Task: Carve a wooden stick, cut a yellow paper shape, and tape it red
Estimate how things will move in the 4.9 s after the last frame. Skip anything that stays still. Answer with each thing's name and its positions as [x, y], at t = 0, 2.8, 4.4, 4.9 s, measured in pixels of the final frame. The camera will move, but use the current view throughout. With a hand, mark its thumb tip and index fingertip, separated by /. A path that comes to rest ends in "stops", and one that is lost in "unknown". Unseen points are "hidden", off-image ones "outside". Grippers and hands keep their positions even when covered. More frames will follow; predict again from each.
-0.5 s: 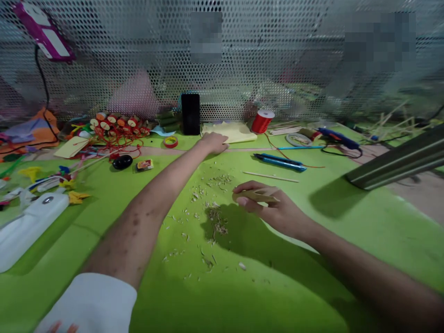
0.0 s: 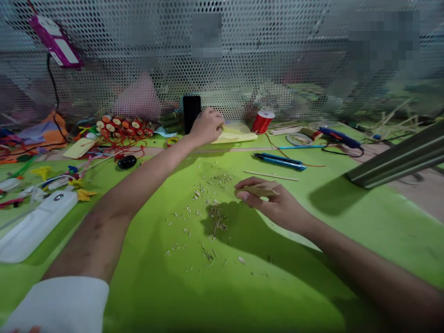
yellow paper scrap with cut edges: [229, 132] [255, 223] hidden [354, 224]
small orange and black box: hidden [207, 213] [157, 161] [153, 167]
left hand: [219, 129]/[222, 130] [216, 209]/[215, 207] [160, 164]/[165, 160] [155, 171]/[155, 171]
right hand: [236, 194]/[235, 197] [267, 198]/[279, 191] unknown

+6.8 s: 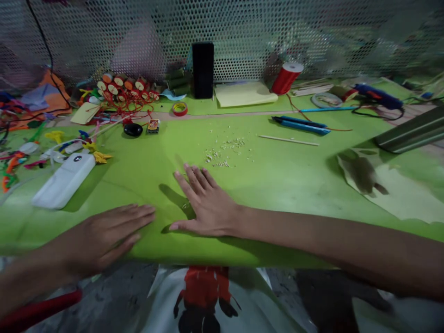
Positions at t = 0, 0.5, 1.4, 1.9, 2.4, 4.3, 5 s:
thin wooden stick: [289, 140] [289, 140] [289, 140] [295, 144] [252, 101] [258, 90] [258, 95]
right hand: [166, 233]/[172, 173] [65, 285]/[64, 217] [231, 204]/[217, 197] [285, 174]/[298, 149] [266, 151]/[288, 125] [82, 263]/[74, 244] [189, 144]/[195, 117]

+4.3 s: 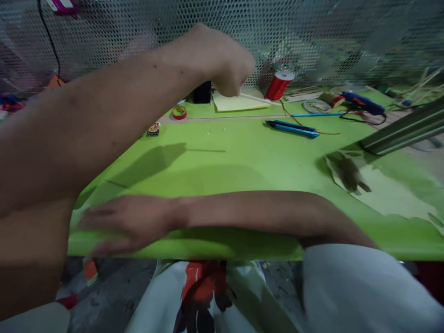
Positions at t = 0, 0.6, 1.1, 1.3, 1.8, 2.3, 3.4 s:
thin wooden stick: [251, 97] [251, 101] [249, 101] [253, 101] [242, 117] [216, 151] [216, 155]
left hand: [232, 98]/[229, 92] [228, 102]/[230, 95] [230, 99]/[229, 93] [234, 104]/[235, 95] [225, 113]/[221, 113] [205, 147]/[204, 148] unknown
right hand: [87, 254]/[80, 237] [188, 145]/[194, 120] [102, 218]/[96, 181] unknown

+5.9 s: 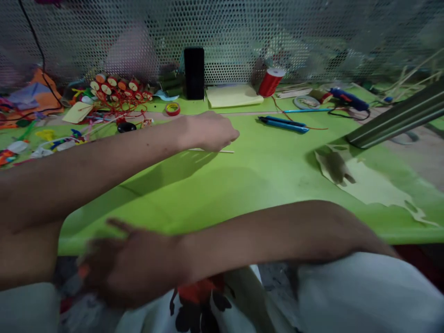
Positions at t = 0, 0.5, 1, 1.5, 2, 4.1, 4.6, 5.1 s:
yellow paper scrap with cut edges: [373, 184] [373, 184] [373, 184] [373, 184] [373, 184] [373, 184] [364, 175] [342, 176]
thin wooden stick: [210, 151] [206, 151] [202, 152] [202, 118] [205, 124] [196, 141] stops
left hand: [223, 140]/[223, 143] [202, 151]/[204, 151] [200, 151]/[199, 152] [200, 124]/[196, 118] [199, 130]/[198, 126] [229, 159]/[238, 142] [222, 285]/[251, 268] [222, 241]/[236, 217]
right hand: [124, 260]/[119, 241] [163, 194]/[177, 163] [133, 243]/[125, 237] [163, 164]/[179, 144] [139, 242]/[128, 237] [229, 156]/[225, 142] [347, 178]/[348, 179] [334, 181]/[329, 175]

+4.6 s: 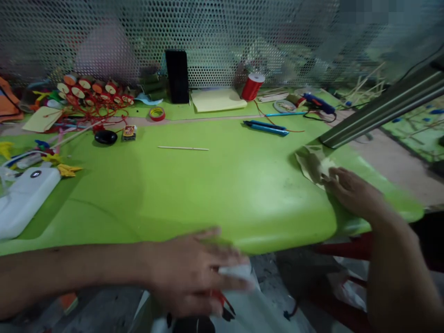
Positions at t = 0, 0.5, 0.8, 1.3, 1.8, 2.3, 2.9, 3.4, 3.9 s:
yellow paper scrap with cut edges: [336, 174] [320, 176] [319, 152] [216, 185] [217, 183] [218, 175] [212, 167] stops
short bamboo tube: [314, 166] [314, 166] [314, 166] [314, 166] hidden hidden [235, 158] [210, 174] [207, 173]
left hand: [221, 302]/[248, 277] [218, 254]/[230, 225] [225, 261]/[241, 233] [205, 210]/[211, 209] [204, 197]/[202, 193] [192, 187]/[207, 175] [199, 190]/[201, 173] stops
right hand: [323, 177]/[323, 177] [313, 181]/[308, 175] [332, 156]/[327, 144] [228, 194]/[212, 179] [265, 147]/[261, 136] [285, 185]/[293, 185] [244, 169]/[237, 166] [215, 182]/[210, 181] [215, 180]/[211, 180]

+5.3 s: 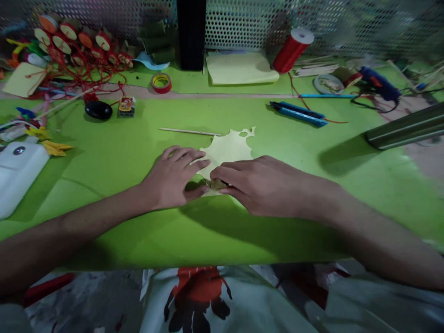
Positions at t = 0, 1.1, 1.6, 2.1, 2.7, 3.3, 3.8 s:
short bamboo tube: [217, 184] [215, 184] [216, 183] [218, 185] [228, 179] [231, 181] [228, 185]
left hand: [209, 188]/[209, 162] [203, 192]/[215, 182] [203, 193]/[215, 182] [223, 200]/[224, 163] [226, 187]/[220, 189] [224, 191]/[222, 196] [225, 194]/[221, 194]
right hand: [229, 187]/[218, 185] [234, 185]/[214, 186] [224, 188]/[212, 180] [224, 187]/[219, 185] [224, 189]/[222, 188] [238, 184]/[223, 178] [316, 99]/[318, 98]

